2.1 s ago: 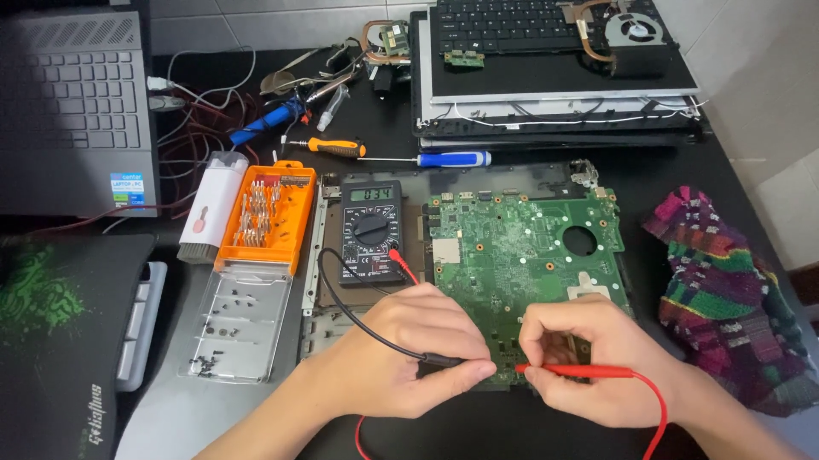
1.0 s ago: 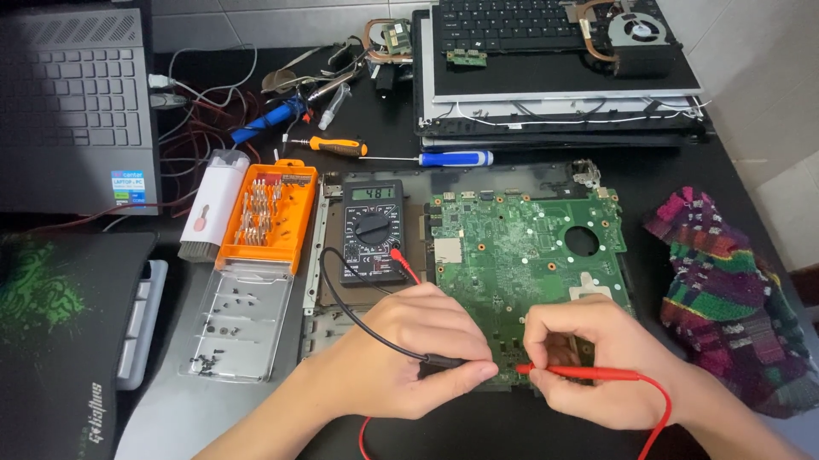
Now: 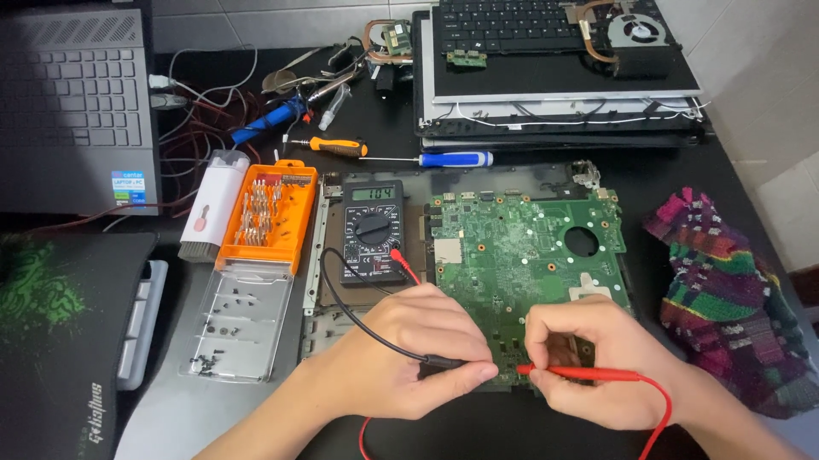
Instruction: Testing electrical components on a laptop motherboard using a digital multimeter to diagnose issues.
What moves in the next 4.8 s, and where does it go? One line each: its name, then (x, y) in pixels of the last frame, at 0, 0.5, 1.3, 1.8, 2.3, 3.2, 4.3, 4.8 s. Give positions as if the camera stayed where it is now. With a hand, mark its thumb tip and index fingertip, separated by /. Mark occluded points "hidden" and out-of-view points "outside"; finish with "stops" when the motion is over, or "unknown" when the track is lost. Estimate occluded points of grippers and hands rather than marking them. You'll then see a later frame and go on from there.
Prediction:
right hand: (528, 377)/(552, 377) (528, 378)/(555, 378) (528, 378)/(556, 378) (529, 378)/(556, 378) (530, 378)/(555, 378) (530, 378)/(554, 381) (516, 354)/(556, 372) (519, 342)/(564, 366)

